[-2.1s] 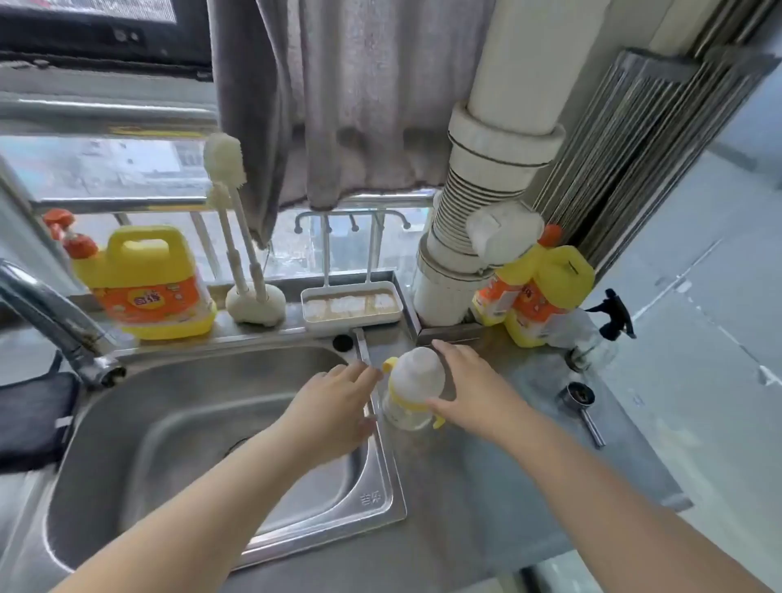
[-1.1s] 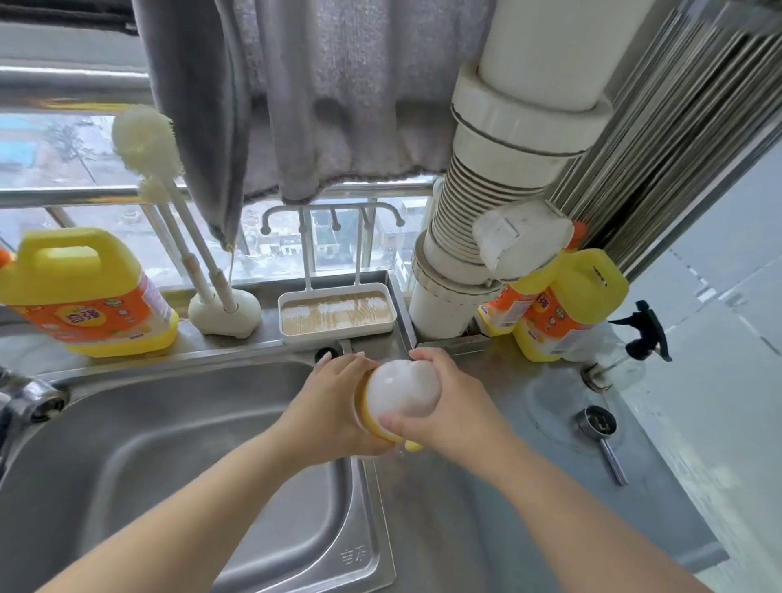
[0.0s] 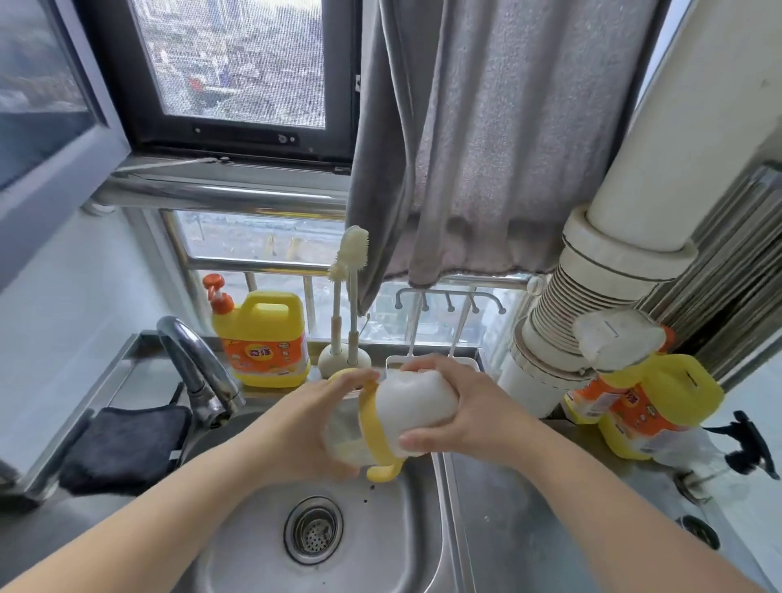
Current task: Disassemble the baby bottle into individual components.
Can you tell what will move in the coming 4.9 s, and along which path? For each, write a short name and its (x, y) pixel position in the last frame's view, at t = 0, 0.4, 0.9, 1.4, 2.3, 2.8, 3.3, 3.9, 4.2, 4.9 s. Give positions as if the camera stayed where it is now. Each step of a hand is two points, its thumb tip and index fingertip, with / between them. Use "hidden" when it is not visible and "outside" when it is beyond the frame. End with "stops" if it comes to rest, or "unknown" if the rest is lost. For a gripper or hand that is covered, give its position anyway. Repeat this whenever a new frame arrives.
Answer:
clear baby bottle body: (346, 434) (337, 447) (349, 438) (366, 434) (426, 478) (429, 490) (428, 482) (424, 447) (428, 460) (408, 441)
white bottle cap: (415, 407) (465, 407) (474, 411) (480, 426) (510, 467) (517, 494) (517, 504) stops
yellow and white collar with handles: (375, 425) (367, 433) (375, 422) (388, 421) (446, 464) (452, 476) (453, 471) (459, 437) (469, 452) (457, 442)
yellow silicone nipple: hidden (397, 427) (399, 411) (410, 413) (468, 457) (472, 467) (480, 467) (486, 437) (498, 447) (487, 445)
pale yellow straw: hidden hidden hidden hidden hidden hidden hidden (430, 462) (435, 470) (419, 447)
left hand: (363, 473)/(384, 374) (354, 491)/(361, 395) (372, 477)/(363, 390) (381, 475)/(378, 390) (441, 514)/(436, 430) (443, 534)/(441, 447) (447, 529)/(449, 442) (442, 496)/(422, 385) (433, 504)/(424, 405) (414, 483)/(411, 394)
right hand: (398, 443)/(399, 373) (441, 404)/(464, 380) (459, 404)/(485, 390) (478, 430)/(493, 429) (505, 477)/(522, 465) (506, 519)/(514, 521) (504, 479)/(510, 441) (449, 461)/(472, 406) (457, 470)/(469, 420) (474, 407)/(484, 412)

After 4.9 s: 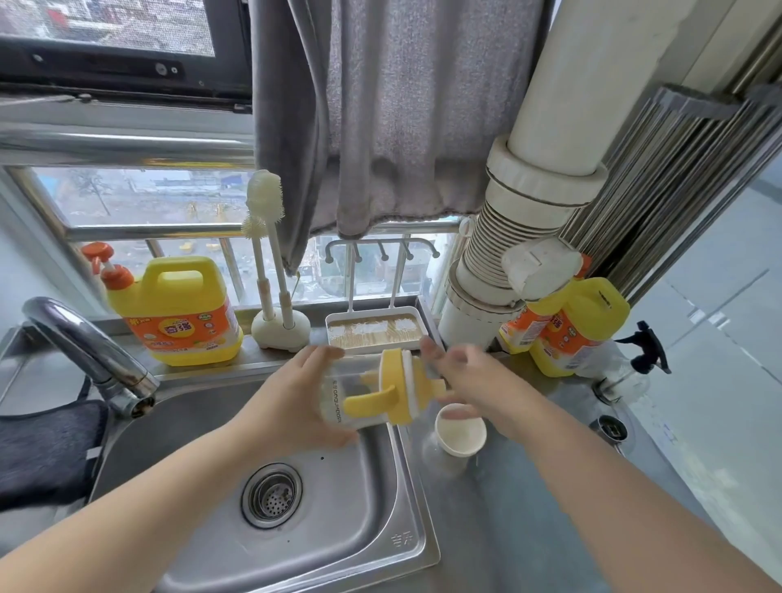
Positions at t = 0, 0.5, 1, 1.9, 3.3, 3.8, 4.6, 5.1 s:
clear baby bottle body: (348, 394) (338, 392) (329, 384) (365, 385) (412, 393) stops
yellow and white collar with handles: (397, 386) (378, 371) (377, 360) (432, 345) (396, 340) (261, 380) (261, 434) (274, 427)
yellow silicone nipple: (426, 384) (406, 354) (403, 345) (454, 337) (410, 326) (285, 361) (292, 413) (294, 400)
pale yellow straw: (360, 398) (347, 383) (336, 373) (402, 382) hidden hidden hidden hidden
left hand: (359, 433)/(348, 347) (355, 434)/(330, 356) (358, 435)/(329, 354) (368, 432)/(348, 360) (383, 390)/(367, 295) (290, 426)/(276, 337) (288, 485)/(288, 375) (292, 476)/(291, 371)
right hand: (408, 349)/(422, 354) (374, 390)/(428, 308) (376, 402)/(389, 319) (411, 379)/(433, 324) (376, 374)/(400, 306) (246, 415)/(270, 339) (274, 445)/(265, 385) (283, 412)/(279, 376)

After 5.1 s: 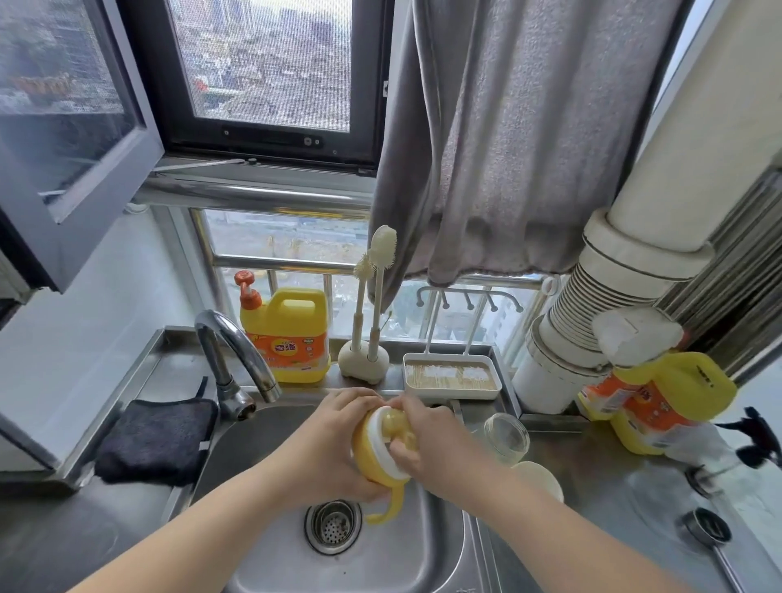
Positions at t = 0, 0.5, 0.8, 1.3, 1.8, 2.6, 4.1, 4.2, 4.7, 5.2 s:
yellow and white collar with handles: (376, 449) (391, 453) (389, 454) (398, 427) (410, 423) (475, 479) (545, 577) stops
yellow silicone nipple: (396, 427) (405, 434) (413, 440) (419, 396) (469, 403) (598, 450) (514, 447) (498, 445) (495, 451) (507, 435)
pale yellow straw: hidden hidden hidden hidden (433, 427) (549, 443) hidden hidden hidden (400, 453)
left hand: (389, 497)/(393, 400) (398, 502)/(410, 410) (399, 505)/(411, 408) (414, 469)/(411, 384) (420, 467)/(419, 382) (490, 520)/(480, 447) (491, 455)/(496, 454) (478, 452)/(485, 467) (480, 468)/(463, 481) (401, 458)/(398, 474)
right hand: (387, 436)/(383, 403) (395, 444)/(409, 427) (405, 452)/(386, 430) (399, 410)/(415, 381) (451, 406)/(463, 381) (586, 437)/(596, 430) (501, 442)/(505, 413) (483, 443)/(487, 411) (459, 469)/(469, 427) (481, 456)/(478, 424)

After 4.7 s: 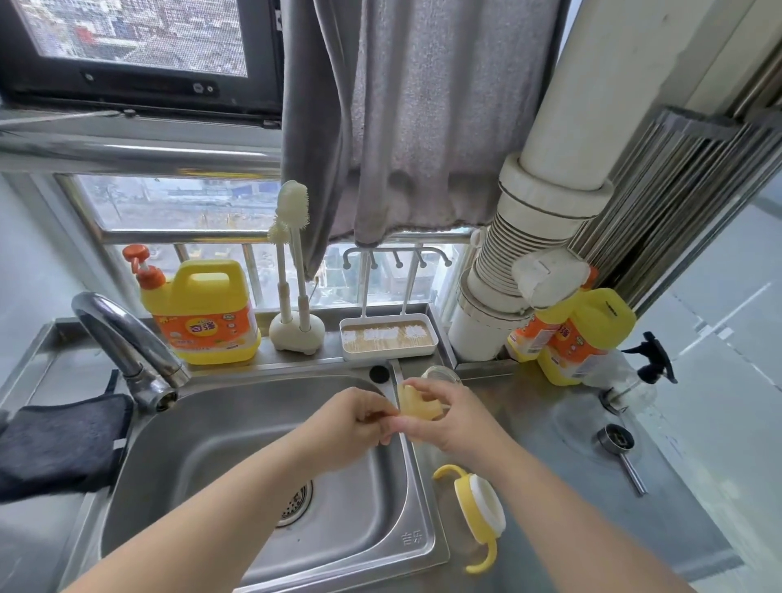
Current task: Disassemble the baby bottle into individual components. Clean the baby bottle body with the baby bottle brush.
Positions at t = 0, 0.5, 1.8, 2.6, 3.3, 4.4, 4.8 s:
yellow silicone nipple: (419, 402) (434, 385) (478, 418) (473, 428) (473, 427) stops
pale yellow straw: hidden (330, 417) (407, 444) (434, 407) (442, 433) (447, 439) (428, 437)
left hand: (407, 420)/(394, 435) (332, 423)/(329, 440) (413, 431)/(411, 430) (440, 412)/(443, 405) (444, 441)/(438, 417) (440, 442)/(436, 432) (433, 452)/(435, 449)
right hand: (385, 424)/(395, 383) (410, 409)/(407, 379) (457, 425)/(478, 397) (493, 417)/(491, 398) (489, 434)/(481, 416) (479, 429)/(467, 414) (477, 422)/(465, 409)

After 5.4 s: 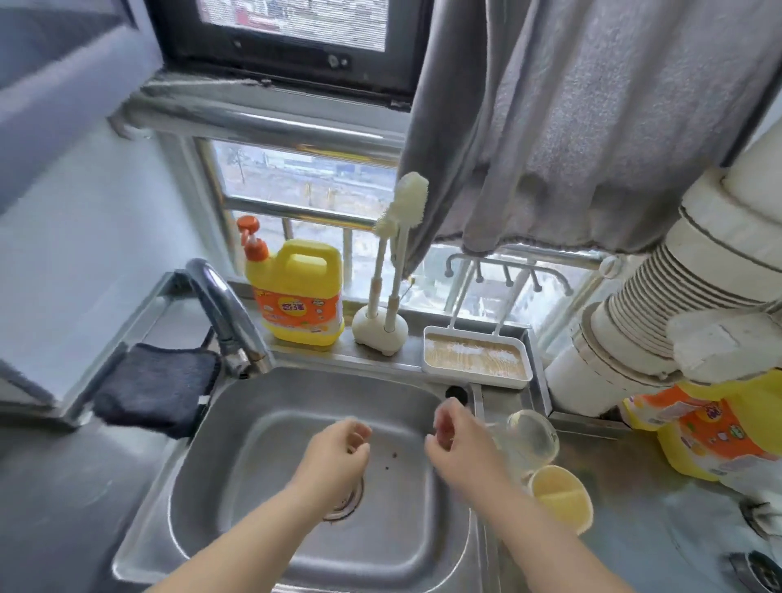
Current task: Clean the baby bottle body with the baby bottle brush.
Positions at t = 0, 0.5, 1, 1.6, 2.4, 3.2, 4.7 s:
large cream bottle brush: (401, 257) (401, 257) (398, 258) (352, 299) (279, 328) (281, 326) (429, 475)
left hand: (363, 443)/(371, 436) (286, 417)/(294, 408) (303, 415)/(309, 407) (294, 314)/(313, 305) (225, 197)/(257, 217) (218, 203)/(255, 223) (319, 457)/(336, 447)
right hand: (433, 440)/(437, 437) (391, 307)/(403, 287) (395, 262)/(393, 264) (338, 276)/(342, 290) (274, 323)/(257, 329) (275, 321)/(255, 321) (421, 469)/(409, 489)

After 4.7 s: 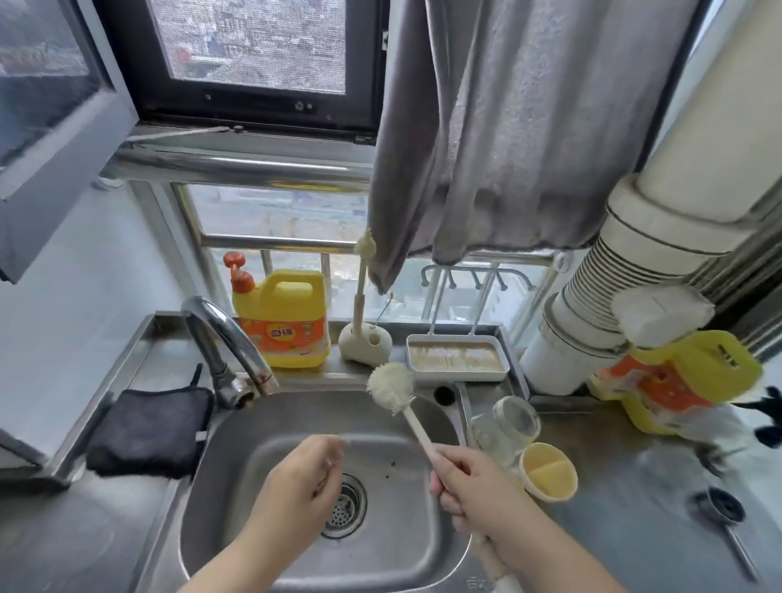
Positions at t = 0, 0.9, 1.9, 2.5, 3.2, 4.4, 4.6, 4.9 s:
clear baby bottle body: (505, 429) (522, 418) (331, 411) (370, 445) (377, 447) (376, 368) (375, 367) (377, 360)
large cream bottle brush: (437, 462) (625, 513) (396, 425) (522, 460) (429, 470) (417, 390) (419, 391) (554, 387)
left hand: (334, 466)/(349, 454) (524, 452)/(514, 400) (346, 440)/(338, 360) (368, 494)/(382, 403) (378, 482)/(383, 396) (364, 396)/(374, 322) (362, 400)/(374, 322) (367, 395)/(373, 315)
right hand: (429, 459)/(421, 478) (623, 518)/(602, 494) (362, 425)/(332, 407) (420, 453)/(376, 435) (408, 461)/(370, 451) (406, 393)/(375, 396) (404, 394)/(375, 387) (449, 362)/(393, 328)

